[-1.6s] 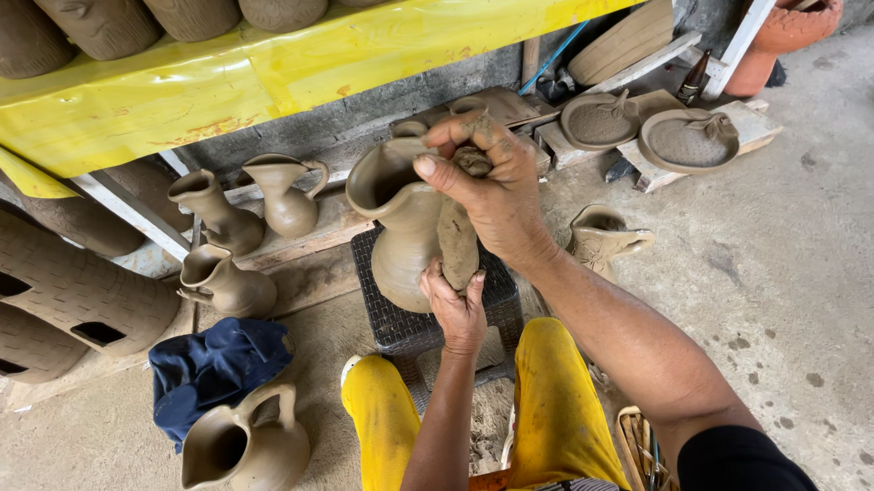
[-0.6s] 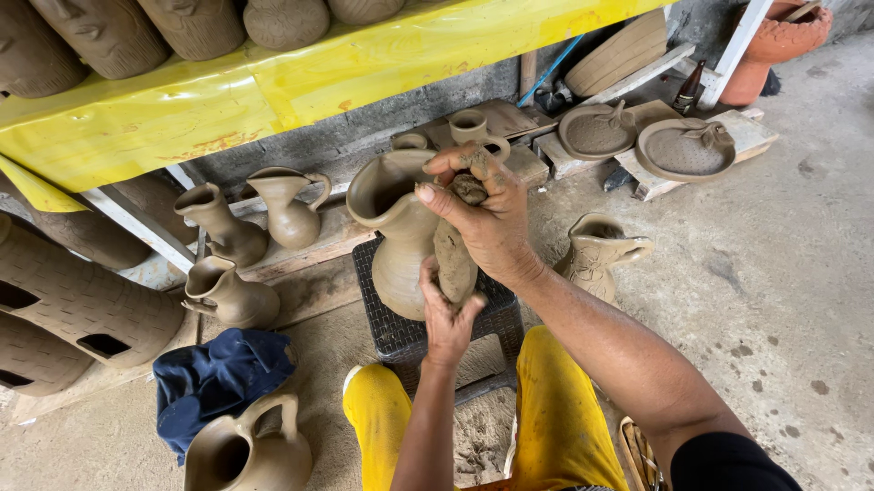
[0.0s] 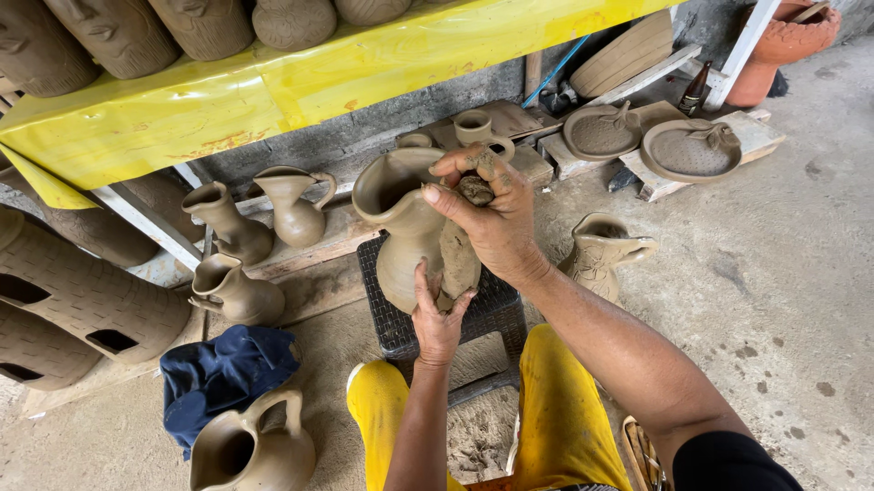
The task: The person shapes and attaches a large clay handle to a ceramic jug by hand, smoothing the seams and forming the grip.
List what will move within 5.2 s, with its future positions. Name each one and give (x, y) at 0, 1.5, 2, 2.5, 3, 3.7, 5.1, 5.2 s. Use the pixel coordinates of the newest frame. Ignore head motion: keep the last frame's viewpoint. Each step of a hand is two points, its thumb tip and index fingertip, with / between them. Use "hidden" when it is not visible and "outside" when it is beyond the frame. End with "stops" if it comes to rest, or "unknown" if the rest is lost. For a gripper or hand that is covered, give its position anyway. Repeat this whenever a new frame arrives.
thick clay handle: (459, 250) (463, 247) (462, 245) (463, 249) (457, 253) (436, 233) (440, 239) (440, 239)
left hand: (473, 293)/(421, 260) (435, 289)/(401, 277) (461, 294)/(415, 272) (464, 300)/(425, 246) (479, 295)/(412, 243) (459, 257)/(423, 222) stops
right hand: (427, 194)/(439, 175) (439, 186)/(448, 172) (436, 184)/(445, 170) (428, 186)/(436, 172) (421, 205)/(430, 180) (477, 302)/(482, 251) (462, 328)/(476, 266) (462, 332)/(477, 269)

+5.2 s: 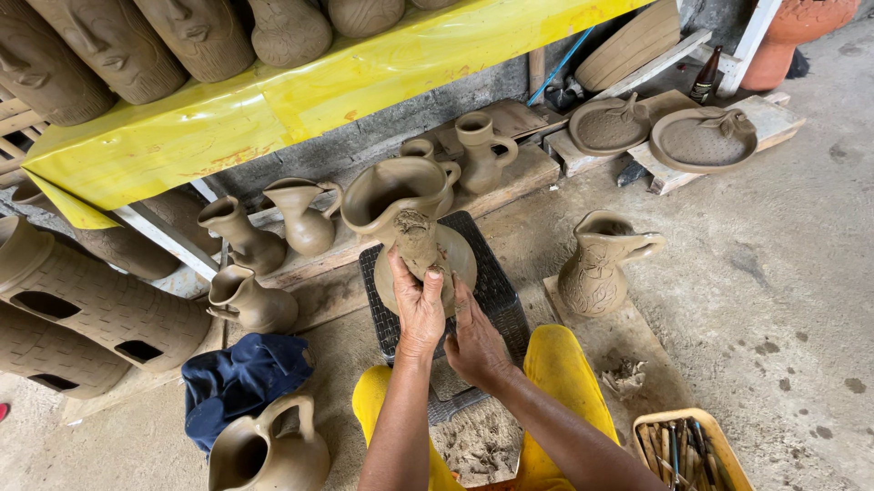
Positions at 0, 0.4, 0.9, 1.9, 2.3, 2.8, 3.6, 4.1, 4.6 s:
thick clay handle: (418, 247) (420, 244) (420, 240) (415, 239) (413, 238) (424, 241) (437, 236) stops
left hand: (437, 270)/(408, 231) (438, 266)/(410, 227) (438, 263)/(414, 224) (434, 261)/(412, 225) (430, 262)/(409, 229) (414, 272)/(399, 215) (453, 307)/(427, 278) (445, 310)/(428, 280) (446, 311)/(431, 280)
right hand: (452, 335)/(462, 273) (451, 324)/(457, 274) (447, 305)/(446, 280) (458, 309)/(473, 267) (492, 290)/(477, 276) (427, 279)/(438, 222) (428, 272)/(449, 209) stops

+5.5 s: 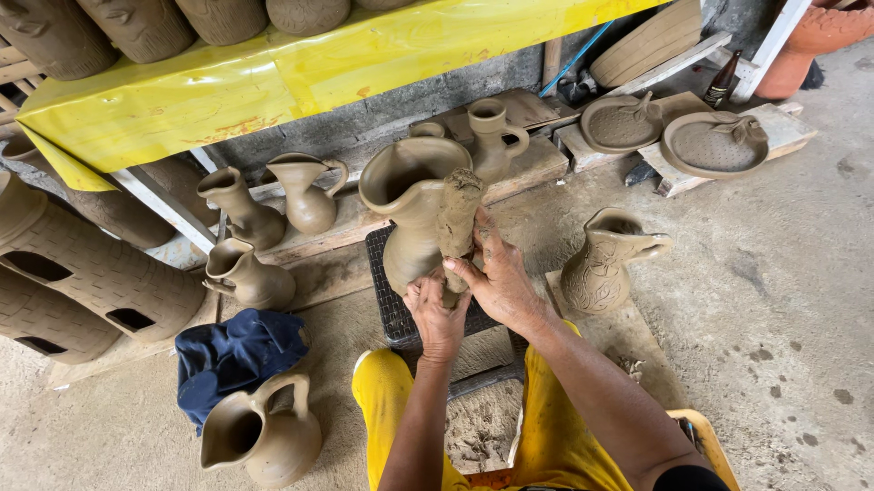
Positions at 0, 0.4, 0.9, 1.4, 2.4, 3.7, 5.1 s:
thick clay handle: (457, 224) (459, 223) (464, 225) (482, 230) (487, 208) (483, 203) (460, 207)
left hand: (473, 293)/(444, 266) (477, 280)/(429, 265) (469, 293)/(425, 263) (495, 266)/(442, 231) (520, 250)/(479, 207) (528, 229)/(477, 145) (482, 257)/(462, 223)
right hand: (449, 261)/(473, 198) (449, 262)/(475, 199) (454, 263)/(480, 202) (453, 241)/(493, 171) (448, 209)/(472, 170) (440, 161)/(425, 152) (464, 188)/(436, 159)

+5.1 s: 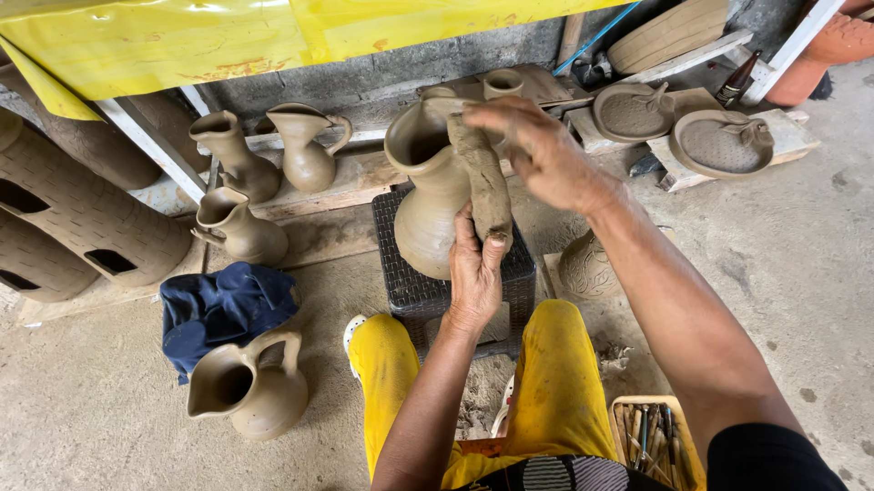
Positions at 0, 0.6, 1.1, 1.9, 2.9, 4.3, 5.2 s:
thick clay handle: (485, 177) (512, 193) (510, 187) (515, 190) (501, 185) (483, 199) (480, 206)
left hand: (504, 232)/(483, 196) (468, 234)/(454, 199) (450, 163)/(464, 123) (473, 190)/(455, 111) (480, 188)/(455, 105) (453, 174)/(454, 131) (459, 177)/(472, 129)
right hand: (490, 159)/(466, 123) (479, 191)/(484, 145) (481, 180)/(489, 132) (482, 183)/(496, 139) (480, 188)/(469, 132) (478, 165)/(465, 132) (480, 185)/(478, 164)

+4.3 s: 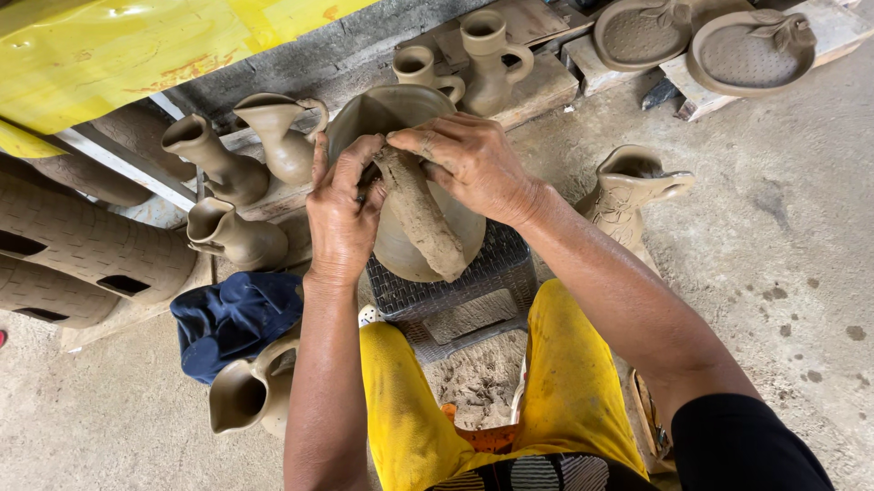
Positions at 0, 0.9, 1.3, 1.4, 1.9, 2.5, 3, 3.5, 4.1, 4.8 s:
thick clay handle: (421, 214) (425, 216) (424, 210) (424, 210) (424, 210) (476, 179) (494, 146) stops
large clay jug with spout: (412, 191) (412, 191) (412, 191) (412, 191) (412, 191) (410, 194) (401, 199) (396, 206) stops
left hand: (392, 182)/(378, 139) (399, 185)/(397, 133) (389, 207)/(386, 125) (373, 219)/(332, 161) (351, 266)/(337, 245) (366, 241)/(361, 230) (358, 275)/(330, 270) (460, 133)/(461, 70) (465, 163)/(472, 99) (450, 155)/(459, 93)
right hand: (421, 166)/(390, 138) (434, 181)/(427, 159) (438, 178)/(423, 129) (468, 175)/(460, 115) (493, 246)/(508, 210) (485, 220)/(478, 196) (513, 176)/(490, 167) (474, 184)/(505, 105) (484, 180)/(501, 113) (488, 176)/(495, 107)

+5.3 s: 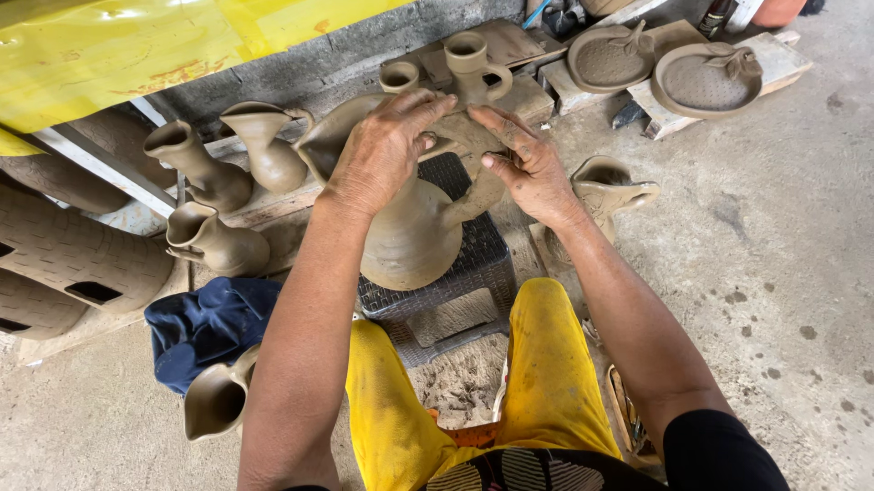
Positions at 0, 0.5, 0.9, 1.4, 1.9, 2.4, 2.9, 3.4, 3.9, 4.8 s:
left hand: (432, 147)/(454, 101) (469, 258)/(436, 220) (474, 318)/(427, 250) (430, 285)/(375, 254) (437, 295)/(417, 269) (444, 270)/(424, 239) (495, 227)/(470, 173) (489, 231)/(455, 181) (484, 234)/(461, 185) (489, 235)/(439, 173)
right hand: (480, 164)/(475, 109) (506, 231)/(500, 212) (478, 323)/(466, 295) (481, 303)/(474, 299) (478, 231)/(473, 190) (505, 221)/(509, 201) (496, 202)/(519, 148) stops

